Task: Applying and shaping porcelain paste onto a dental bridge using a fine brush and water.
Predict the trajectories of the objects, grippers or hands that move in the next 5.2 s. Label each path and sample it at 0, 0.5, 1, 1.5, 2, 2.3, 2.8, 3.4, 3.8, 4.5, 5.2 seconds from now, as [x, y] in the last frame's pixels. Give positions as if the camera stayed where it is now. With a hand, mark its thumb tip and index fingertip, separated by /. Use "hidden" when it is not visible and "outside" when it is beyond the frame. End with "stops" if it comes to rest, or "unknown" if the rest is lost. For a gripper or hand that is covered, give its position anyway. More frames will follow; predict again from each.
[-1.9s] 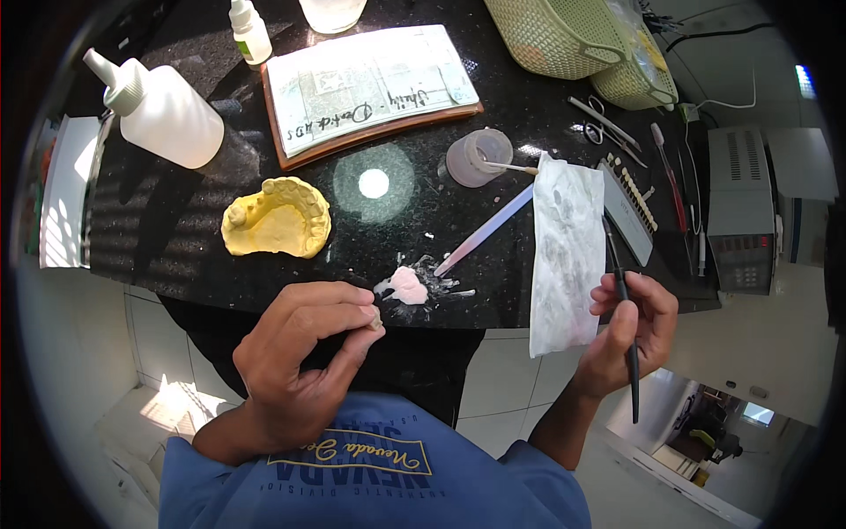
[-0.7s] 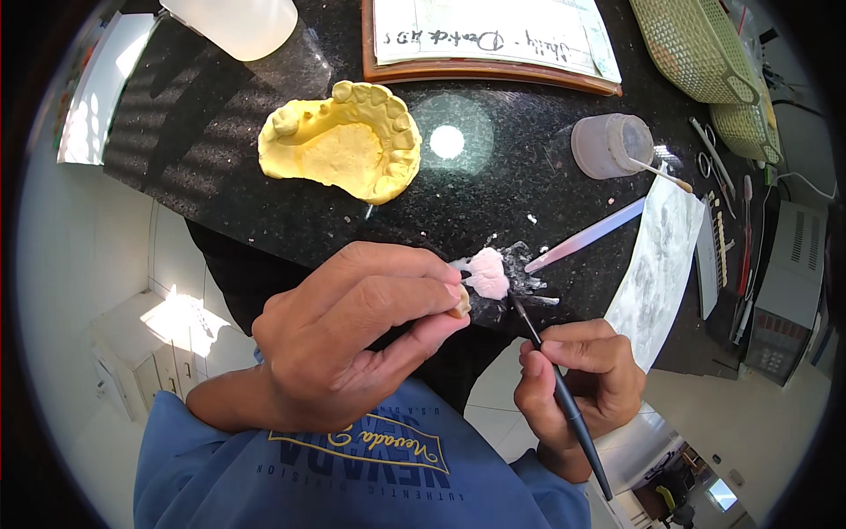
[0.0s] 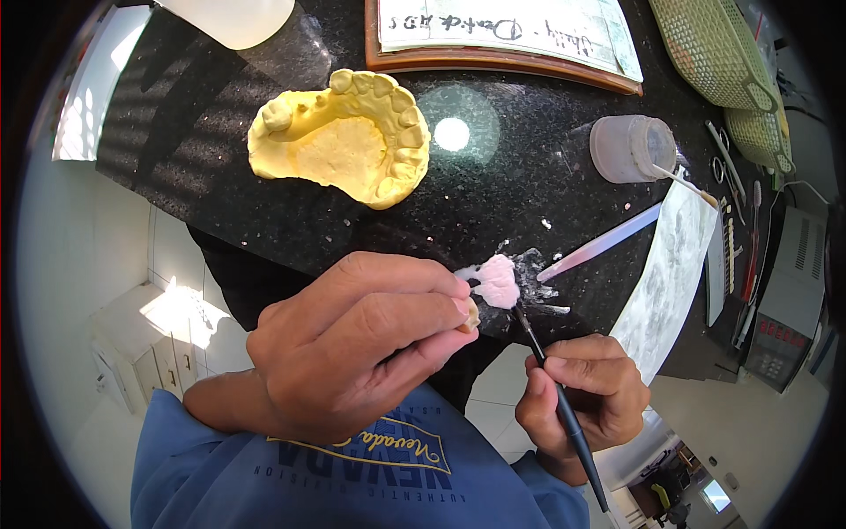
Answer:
black fine-tipped brush: [564, 407] [558, 412] [529, 418] [525, 412] [528, 411] [528, 410] [531, 411] [533, 413] [534, 412] [632, 440] [620, 437]
small porcelain dental bridge: [470, 315] [472, 315] [474, 316] [477, 318] [479, 318] [479, 319] [480, 321] [480, 325] [481, 324] [452, 326] [577, 380]
white paper tissue: [669, 278] [669, 278] [669, 278] [669, 278] [669, 278] [669, 278] [669, 278] [669, 278] [669, 278] [669, 278] [666, 302]
right hand: [519, 367]/[551, 363] [514, 393]/[556, 384] [471, 390]/[529, 384] [465, 392]/[521, 382] [474, 389]/[527, 383] [471, 388]/[523, 382] [473, 393]/[529, 385] [475, 398]/[530, 386] [477, 396]/[533, 386] [611, 413]/[649, 390] [593, 400]/[603, 382]

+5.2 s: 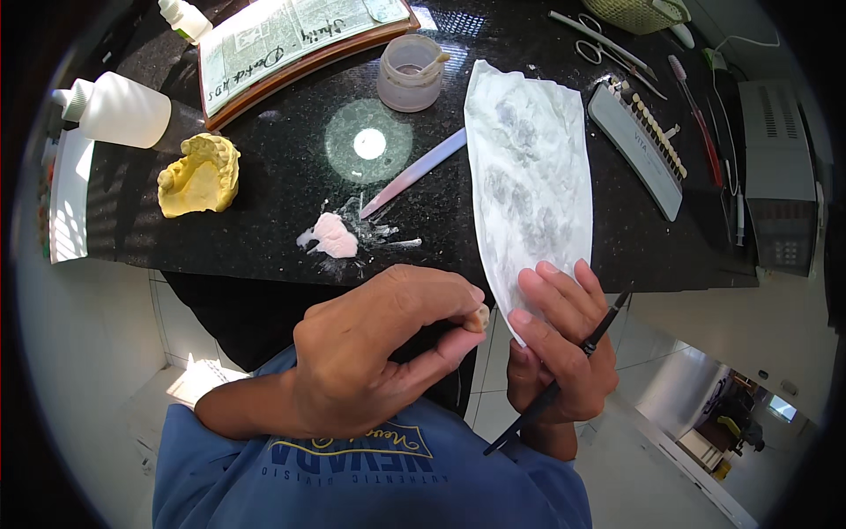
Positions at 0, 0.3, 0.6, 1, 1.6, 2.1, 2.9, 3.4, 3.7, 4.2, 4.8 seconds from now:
black fine-tipped brush: [566, 374] [558, 367] [563, 368] [591, 386] [491, 398] [492, 358] [449, 353] [466, 346] [511, 386] [422, 240] [384, 275]
small porcelain dental bridge: [478, 317] [481, 320] [483, 318] [460, 318] [370, 348] [400, 292] [339, 280] [350, 265] [348, 228] [272, 238] [258, 271]
yellow plaster dental model: [198, 177] [198, 177] [198, 177] [198, 177] [198, 177] [198, 177] [238, 224] [259, 224] [315, 263] [291, 319] [283, 331]
white paper tissue: [531, 196] [529, 188] [530, 183] [456, 199] stops
left hand: [469, 333]/[470, 299] [479, 333]/[471, 280] [477, 330]/[469, 276] [454, 333]/[453, 287] [372, 381]/[339, 275] [224, 214]/[142, 158] [204, 233]/[265, 165] [197, 239]/[278, 148] [220, 186]/[337, 208] [197, 187]/[334, 293] [183, 182]/[339, 338]
right hand: [514, 337]/[515, 313] [494, 335]/[499, 311] [512, 330]/[512, 310] [571, 340]/[599, 310] [385, 356]/[420, 328] [398, 308]/[429, 263] [337, 300]/[362, 251] [348, 286]/[371, 231] [354, 256]/[369, 179] [272, 243]/[277, 187] [256, 278]/[259, 223]

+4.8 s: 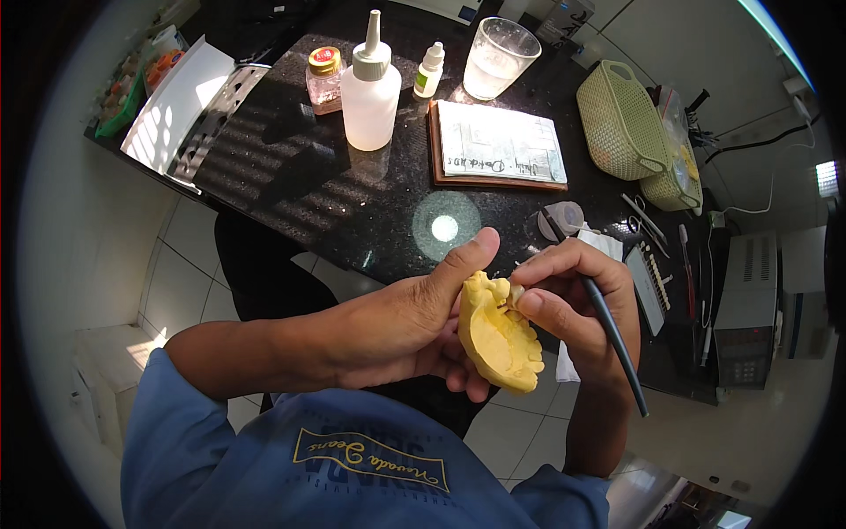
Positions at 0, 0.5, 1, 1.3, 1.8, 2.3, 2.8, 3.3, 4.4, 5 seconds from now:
black fine-tipped brush: [603, 307] [600, 304] [598, 303] [593, 302] [591, 304] [590, 307] [600, 327] [573, 346] [589, 353] [584, 343]
small porcelain dental bridge: [516, 295] [514, 294] [516, 293] [511, 291] [506, 289] [503, 293] [519, 276] [494, 297] [476, 278] [473, 266]
yellow plaster dental model: [500, 332] [500, 331] [505, 328] [504, 327] [502, 325] [502, 329] [507, 309] [488, 287] [482, 262] [475, 251]
left hand: [478, 223]/[516, 346] [483, 220]/[519, 344] [486, 220]/[522, 347] [486, 220]/[522, 346] [486, 223]/[523, 337] [487, 223]/[520, 341] [474, 228]/[523, 285] [508, 314]/[510, 257] [476, 277]/[507, 223] [465, 263]/[494, 210]
right hand: [523, 298]/[521, 272] [519, 298]/[525, 273] [522, 293]/[519, 273] [519, 297]/[523, 277] [516, 299]/[525, 284] [514, 300]/[522, 286] [538, 296]/[552, 260] [519, 300]/[537, 282] [611, 370]/[580, 304] [561, 331]/[563, 319]

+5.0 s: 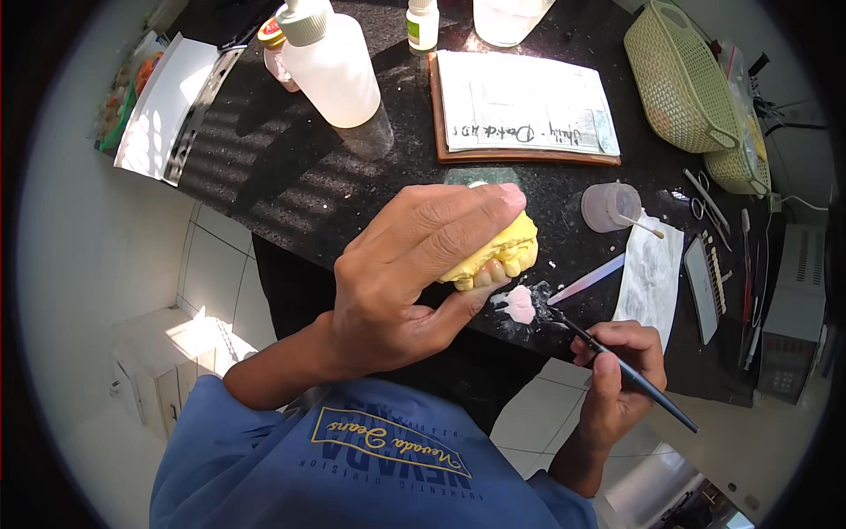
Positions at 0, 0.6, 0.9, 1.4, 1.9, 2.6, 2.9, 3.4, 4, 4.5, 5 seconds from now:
right hand: [600, 351]/[605, 332] [595, 349]/[604, 336] [595, 349]/[606, 337] [584, 349]/[597, 336] [589, 352]/[601, 342] [591, 348]/[604, 340] [588, 349]/[600, 340] [589, 349]/[601, 339] [582, 350]/[594, 342] [581, 346]/[594, 340] [622, 410]/[621, 357]

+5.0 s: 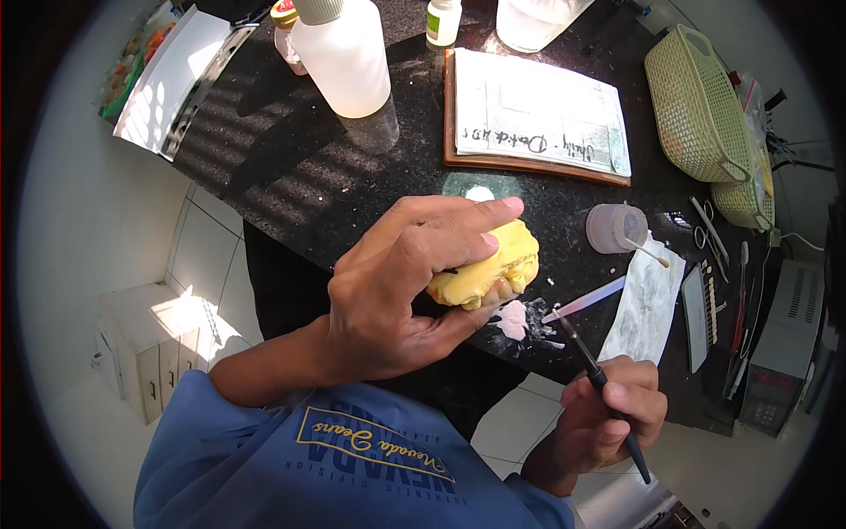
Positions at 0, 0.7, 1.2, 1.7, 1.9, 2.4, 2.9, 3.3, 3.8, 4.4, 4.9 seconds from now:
black fine-tipped brush: [604, 387] [569, 381] [589, 377] [591, 427] [575, 444] [563, 463] [560, 467] [563, 471] [563, 476] [606, 458] [620, 467]
small porcelain dental bridge: [497, 292] [497, 294] [497, 293] [484, 344] [479, 372] [474, 391] [468, 410] [469, 413] [472, 414] [475, 400] [536, 408]
yellow plaster dental model: [488, 266] [489, 267] [490, 266] [489, 323] [486, 348] [482, 366] [476, 386] [475, 387] [477, 388] [485, 378] [535, 387]
white paper tissue: [644, 308] [644, 308] [644, 308] [644, 308] [644, 308] [644, 308] [644, 308] [644, 308] [644, 308] [644, 308] [640, 344]
left hand: [496, 282]/[491, 236] [502, 281]/[492, 245] [500, 282]/[497, 237] [485, 360]/[516, 296] [477, 387]/[519, 324] unknown
right hand: [609, 439]/[612, 385] [550, 389]/[582, 371] [554, 395]/[587, 369] [572, 420]/[601, 397] [556, 436]/[580, 418] [544, 450]/[566, 438] [537, 451]/[561, 443] [539, 456]/[564, 448] [540, 484]/[574, 452] [561, 423]/[616, 398] [602, 423]/[612, 413]

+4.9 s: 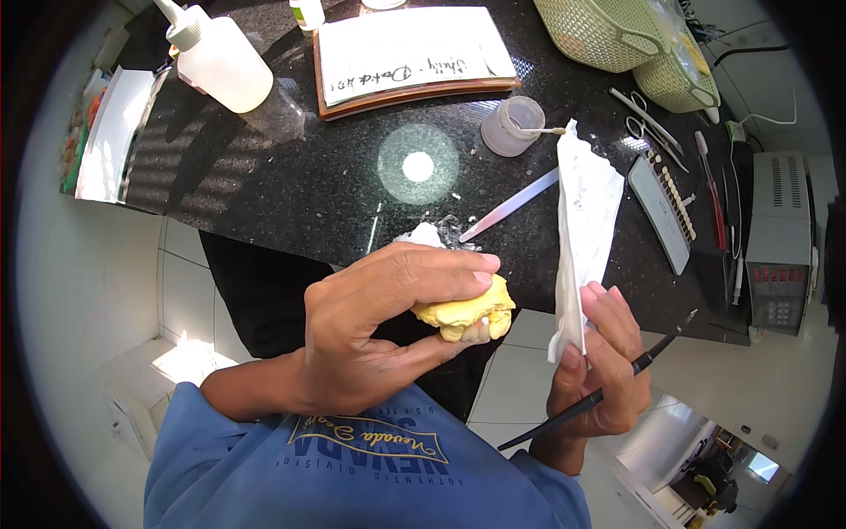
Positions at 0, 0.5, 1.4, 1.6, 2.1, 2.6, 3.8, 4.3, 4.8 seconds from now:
black fine-tipped brush: [608, 389] [579, 381] [619, 374] [603, 357] outside hidden [642, 354] [573, 330] [546, 332]
small porcelain dental bridge: [475, 332] [486, 337] [464, 315] [438, 288] [320, 173] [342, 178] [339, 188] [330, 189] [334, 194]
yellow plaster dental model: [467, 308] [474, 320] [464, 283] [440, 257] [320, 150] [334, 161] [336, 167] stops
white paper tissue: [584, 238] [557, 238] [599, 219] [590, 201] [582, 202] stops
left hand: [480, 330]/[485, 282] [488, 332]/[504, 284] [462, 309]/[466, 260] [450, 293]/[430, 233] [338, 181]/[306, 127] [353, 186]/[326, 130] [344, 198]/[327, 138] [347, 197]/[322, 131] [339, 191]/[323, 144]
right hand: [571, 340]/[578, 326] [513, 340]/[514, 316] [612, 318]/[616, 302] [574, 305]/[586, 286] outside outside [644, 331]/[659, 295] [540, 315]/[550, 292] [506, 311]/[524, 298]

